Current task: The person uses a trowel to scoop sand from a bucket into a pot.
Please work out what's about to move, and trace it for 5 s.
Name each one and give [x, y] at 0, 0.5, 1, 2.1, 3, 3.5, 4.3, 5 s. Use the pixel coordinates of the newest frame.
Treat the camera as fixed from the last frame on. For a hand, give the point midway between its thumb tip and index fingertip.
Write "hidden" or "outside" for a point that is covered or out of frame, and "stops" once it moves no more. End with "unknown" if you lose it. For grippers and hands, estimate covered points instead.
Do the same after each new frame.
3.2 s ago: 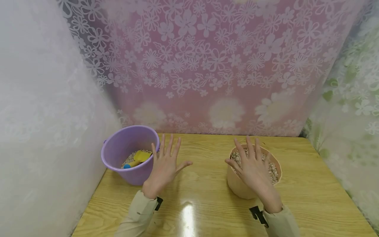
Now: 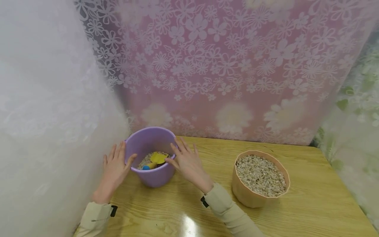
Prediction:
purple plastic bucket: [152, 157] [160, 158] [163, 158] [166, 158] [173, 159] [178, 160] [184, 161] [188, 163]
left hand: [134, 147] [144, 147] [147, 148] [146, 148] [154, 150] [159, 150] [165, 152] [169, 154]
right hand: [172, 152] [182, 152] [185, 153] [188, 153] [196, 154] [202, 156] [209, 157] [215, 158]

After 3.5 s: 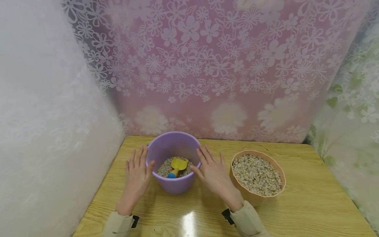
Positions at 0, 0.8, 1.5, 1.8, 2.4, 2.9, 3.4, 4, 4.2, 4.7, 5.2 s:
purple plastic bucket: [174, 163] [180, 164] [184, 165] [186, 166] [190, 166] [194, 167] [197, 167] stops
left hand: [155, 154] [161, 155] [165, 157] [167, 158] [172, 161] unknown
right hand: [198, 157] [205, 159] [211, 159] [213, 158] [220, 156] [223, 156] [227, 156] unknown

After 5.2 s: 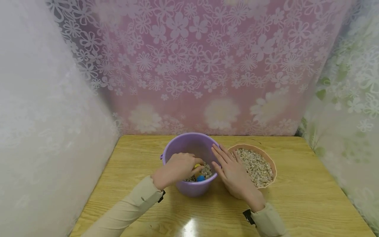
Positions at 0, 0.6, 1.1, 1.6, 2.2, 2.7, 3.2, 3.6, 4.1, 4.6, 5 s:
yellow trowel with blue handle end: [198, 170] [194, 169] [195, 167] [190, 161] [193, 173] [192, 169] [194, 164] [190, 162] [183, 158] [186, 161] [188, 164]
left hand: [207, 167] [201, 176] [194, 174] [184, 161] [187, 163] [188, 160] [190, 155] [185, 154] [178, 147] [181, 150] [184, 155]

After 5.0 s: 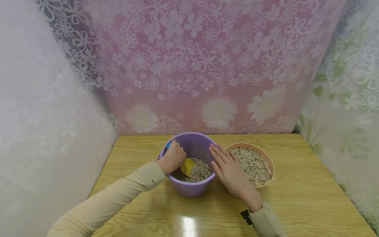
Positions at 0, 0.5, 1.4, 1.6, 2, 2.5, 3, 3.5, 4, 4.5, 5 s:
yellow trowel with blue handle end: [185, 165] [186, 165] [193, 166] [194, 165] [191, 157] [187, 159] [186, 161] [188, 156] [214, 147] [236, 149] [242, 151]
left hand: [181, 156] [182, 156] [188, 161] [188, 160] [182, 154] [177, 156] [177, 157] [177, 154] [203, 144] [227, 145] [236, 147]

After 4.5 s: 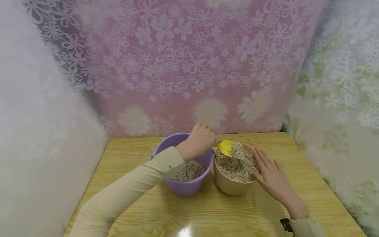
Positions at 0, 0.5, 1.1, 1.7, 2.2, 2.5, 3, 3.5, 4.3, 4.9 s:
yellow trowel with blue handle end: [226, 147] [232, 149] [223, 153] [217, 145] [194, 140] [181, 144] [174, 154] [169, 163] [176, 161] [179, 162]
left hand: [217, 143] [226, 145] [220, 146] [208, 139] [184, 136] [172, 141] [170, 148] [166, 148] [173, 151] [177, 155]
right hand: [254, 160] [255, 160] [255, 160] [255, 160] [243, 159] [218, 157] [203, 158] stops

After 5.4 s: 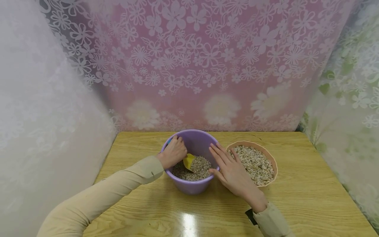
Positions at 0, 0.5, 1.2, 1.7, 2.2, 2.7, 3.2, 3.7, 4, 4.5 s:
yellow trowel with blue handle end: [188, 161] [193, 162] [196, 158] [192, 152] [187, 151] [185, 153] [188, 151] [190, 150] [193, 146] [213, 143]
left hand: [187, 153] [191, 155] [190, 153] [183, 147] [177, 148] [174, 152] [177, 151] [180, 149] [183, 145] [203, 142]

